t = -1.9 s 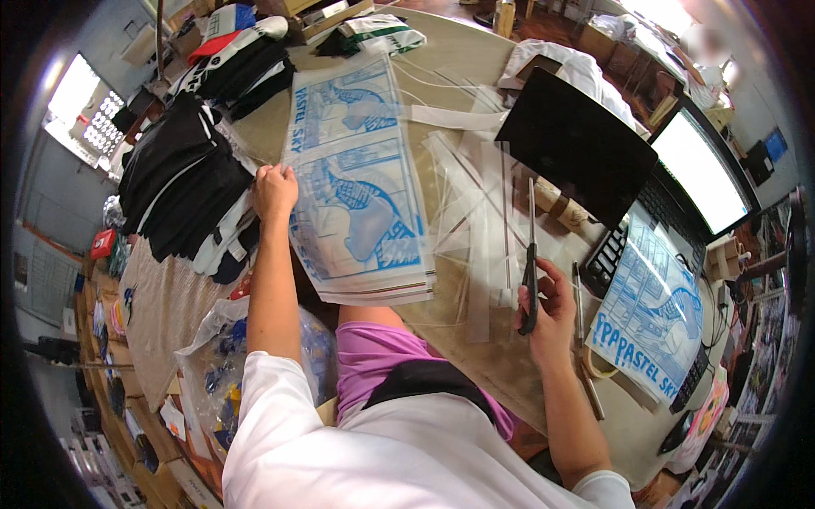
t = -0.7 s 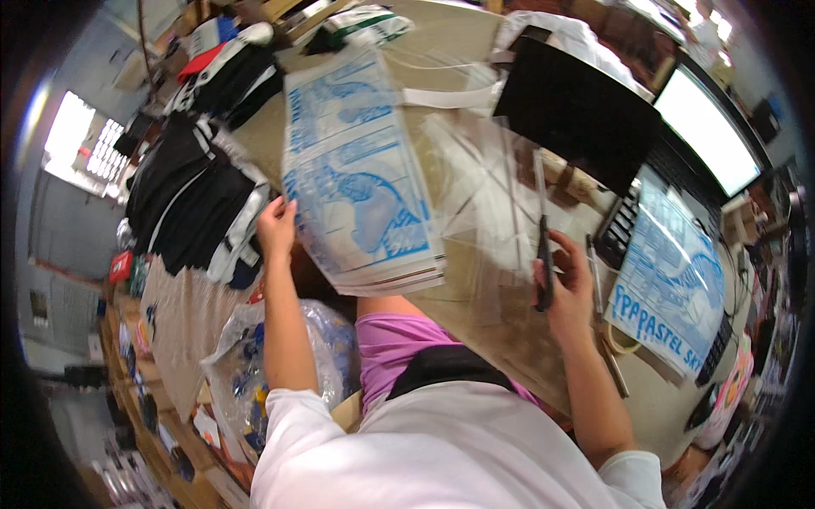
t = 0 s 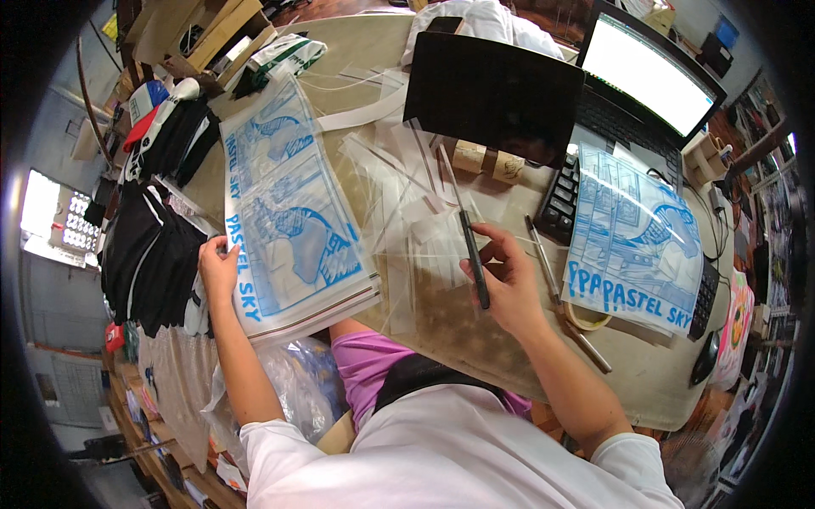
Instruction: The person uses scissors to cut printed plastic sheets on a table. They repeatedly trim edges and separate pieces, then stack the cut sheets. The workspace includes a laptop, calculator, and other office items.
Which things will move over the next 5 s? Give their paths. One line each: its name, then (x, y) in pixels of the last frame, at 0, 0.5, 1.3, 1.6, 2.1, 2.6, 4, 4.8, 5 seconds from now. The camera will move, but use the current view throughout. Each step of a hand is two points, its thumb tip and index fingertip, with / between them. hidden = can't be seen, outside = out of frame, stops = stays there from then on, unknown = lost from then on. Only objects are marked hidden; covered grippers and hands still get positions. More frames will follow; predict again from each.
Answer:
black-handled scissors: (466, 227) (476, 224) (466, 227) (465, 228) (471, 223) (480, 218) (503, 224) (497, 212) (494, 214)
blue printed Pastel Sky plastic sheet: (293, 210) (280, 205) (272, 204) (286, 200) (209, 143) (220, 183) (310, 191) (301, 177) (301, 177)
translucent plastic offcut strips: hidden hidden hidden hidden (381, 116) (381, 116) (381, 116) (417, 117) (414, 126)
left hand: (234, 246)/(225, 240) (217, 225)/(212, 223) (192, 213)/(184, 191) (225, 211)/(234, 190) (131, 153)/(132, 137) (169, 219)/(169, 198) (307, 104)/(283, 95) (380, 84)/(386, 71) (388, 100)/(397, 85)
right hand: (461, 266)/(472, 228) (469, 263)/(479, 228) (461, 268)/(471, 231) (460, 267)/(469, 231) (465, 266)/(475, 228) (472, 260)/(485, 222) (494, 264)/(508, 225) (489, 258)/(503, 218) (487, 258)/(500, 218)

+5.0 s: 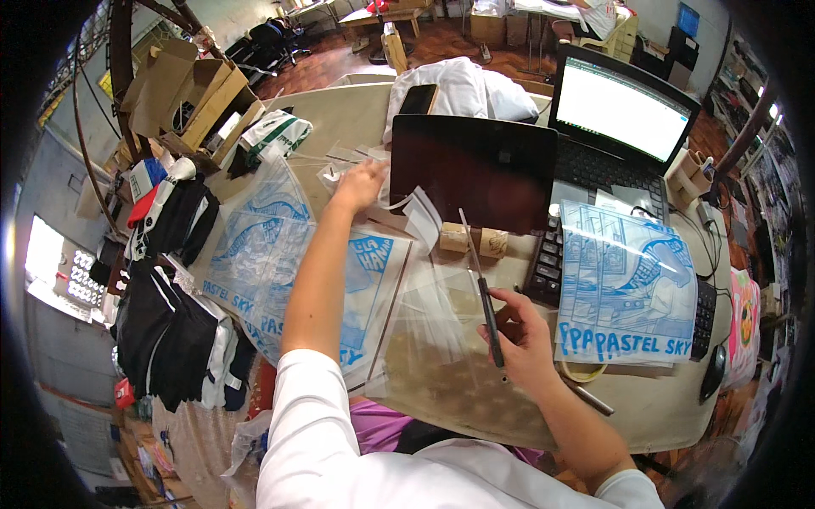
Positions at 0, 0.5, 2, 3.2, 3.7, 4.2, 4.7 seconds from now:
black-handled scissors: (485, 290) (486, 288) (498, 342) (498, 342) (504, 338) (491, 343) (458, 327)
blue printed Pastel Sky plastic sheet: (299, 277) (297, 289) hidden (294, 294) (301, 278) (284, 279) (217, 252)
translucent plastic offcut strips: (405, 204) (415, 234) hidden (433, 261) stops
left hand: (378, 177)/(386, 161) (416, 257)/(412, 232) (389, 289)/(377, 264) (324, 331)/(303, 310) (295, 323)/(277, 309) (230, 285)/(222, 260) (179, 294)/(157, 270)

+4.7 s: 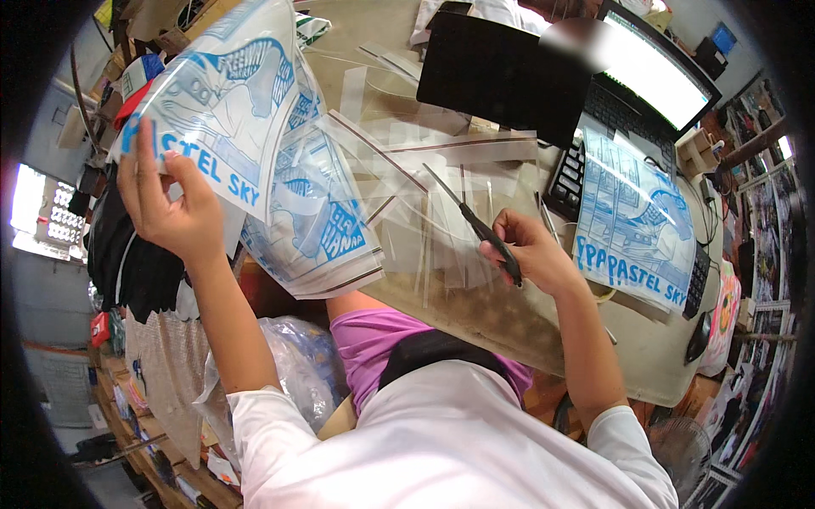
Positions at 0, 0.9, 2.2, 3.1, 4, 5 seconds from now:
black-handled scissors: (476, 223) (509, 222) (546, 259) (468, 308) (469, 313) (466, 278)
blue printed Pastel Sky plastic sheet: (223, 108) (347, 174) (340, 208) (356, 219) (351, 222) (347, 222)
left hand: (168, 152)/(149, 116) (361, 249)/(348, 219) (428, 262)/(444, 247) (441, 281)/(446, 274) (447, 278)/(453, 271) (454, 278)/(452, 284)
right hand: (481, 247)/(504, 244) (506, 263)/(516, 223) (526, 301)/(553, 255) (461, 341)/(469, 311) (457, 346)/(472, 314) (455, 302)/(469, 278)

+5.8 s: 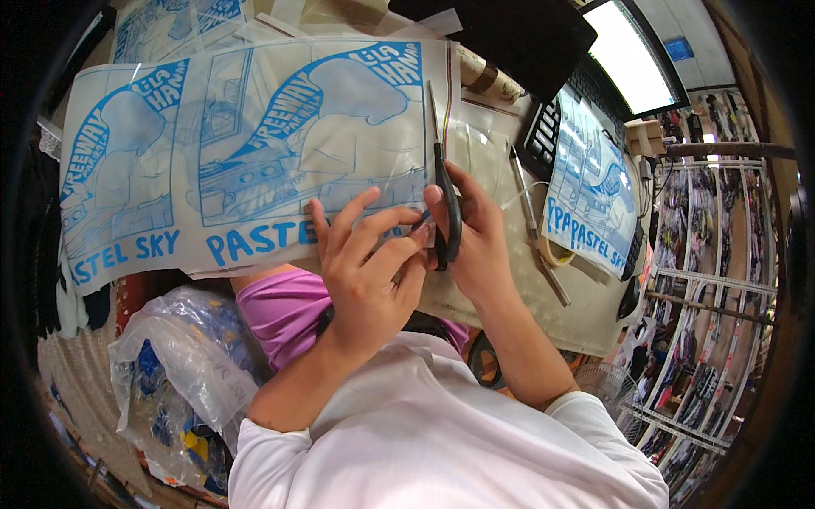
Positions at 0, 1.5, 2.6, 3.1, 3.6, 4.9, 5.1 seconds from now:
black-handled scissors: (441, 172) (564, 146) (371, 283) (371, 285) (372, 277) (339, 111) (354, 80)
blue printed Pastel Sky plastic sheet: (261, 153) (339, 136) (328, 157) (325, 158) (322, 156) (426, 120) (460, 132)
left hand: (415, 245)/(421, 245) (312, 241)/(329, 212) (344, 242)/(343, 248) (345, 243)/(345, 247) (346, 243)/(345, 252) (334, 254)/(336, 257) (335, 247)/(332, 252)
right hand: (429, 187)/(432, 165) (557, 179)/(575, 142) (370, 328)/(363, 289) (363, 332)/(365, 286) (361, 324)/(366, 276) (311, 122)/(328, 120) (327, 90)/(337, 96)

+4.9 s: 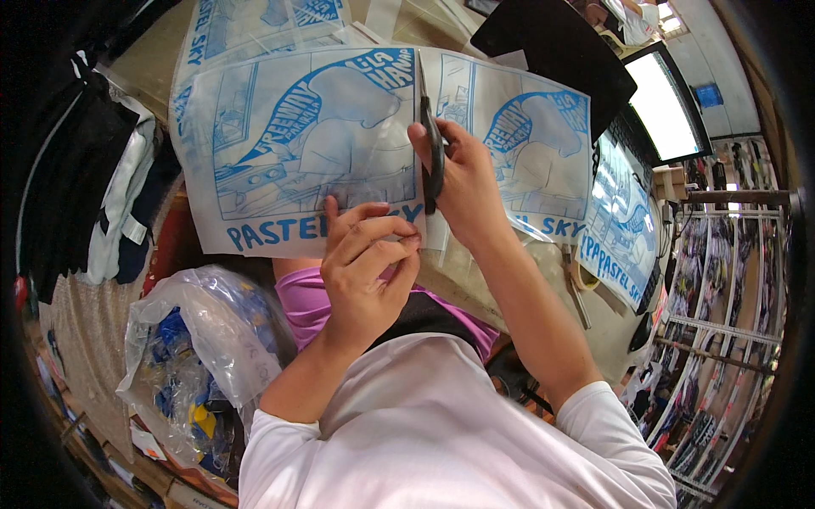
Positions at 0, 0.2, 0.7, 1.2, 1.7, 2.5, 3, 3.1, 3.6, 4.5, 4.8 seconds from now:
black-handled scissors: (429, 125) (446, 101) (531, 282) (555, 290) (561, 297) (560, 294) (548, 275) (535, 273) (494, 277) (486, 265) (488, 257)
blue printed Pastel Sky plastic sheet: (509, 146) (535, 160) (535, 160) (546, 183) (556, 191) (476, 151) outside outside (397, 92) (402, 115) (432, 132)
blue printed Pastel Sky plastic sheet: (306, 153) (312, 148) (314, 122) (241, 131) stops
left hand: (407, 247)/(412, 248) (410, 241)/(411, 244) (417, 173)/(415, 142) (428, 217)/(439, 192) (411, 228)/(380, 148) (429, 317)/(403, 208) (414, 178)/(317, 94) (401, 189)/(296, 119) (426, 212)/(382, 152) (440, 231)/(405, 169) (446, 230)/(402, 164)
right hand: (408, 129)/(413, 131) (427, 105)/(425, 112) (528, 325)/(514, 281) (541, 323)/(541, 287) (548, 326)/(548, 294) (552, 321)/(546, 289) (532, 311)/(532, 273) (518, 312)/(520, 271) (482, 320)/(482, 272) (499, 299)/(467, 266) (500, 290)/(468, 258)

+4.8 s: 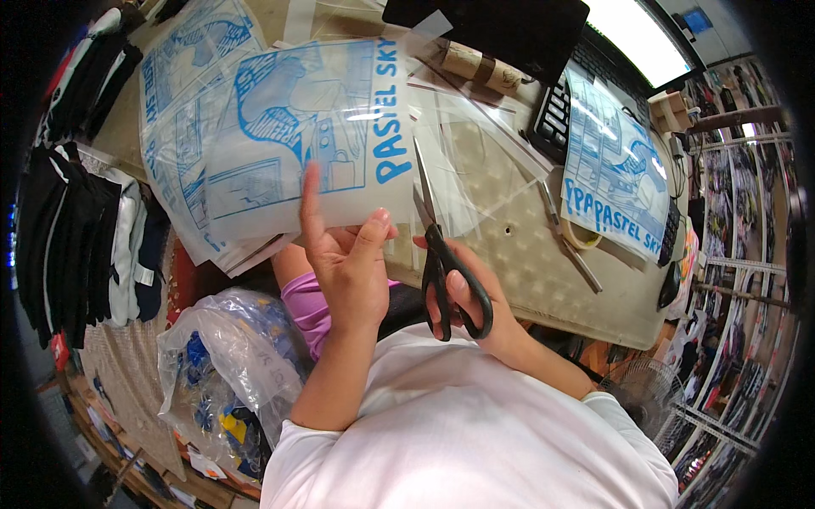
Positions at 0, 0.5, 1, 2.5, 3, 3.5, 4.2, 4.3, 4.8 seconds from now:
black-handled scissors: (434, 237) (434, 239) (425, 229) (425, 233) (421, 213) (413, 183) (423, 180) (419, 179) (414, 181)
blue printed Pastel Sky plastic sheet: (312, 134) (311, 147) (307, 149) (305, 152) stops
left hand: (380, 219)/(324, 166) (390, 218)/(366, 178) (394, 221)/(367, 180) (394, 218)/(360, 175) (394, 218)/(361, 177) (394, 226)/(363, 185) (394, 232)/(363, 190) (391, 234)/(363, 191) (383, 237)/(358, 191)
right hand: (445, 271)/(421, 240) (438, 272)/(420, 242) (425, 264)/(414, 234) (415, 271)/(418, 234) (409, 241)/(411, 216) (397, 202)/(398, 187) (418, 199)/(414, 185) (412, 193)/(411, 182) (401, 198)/(403, 185)

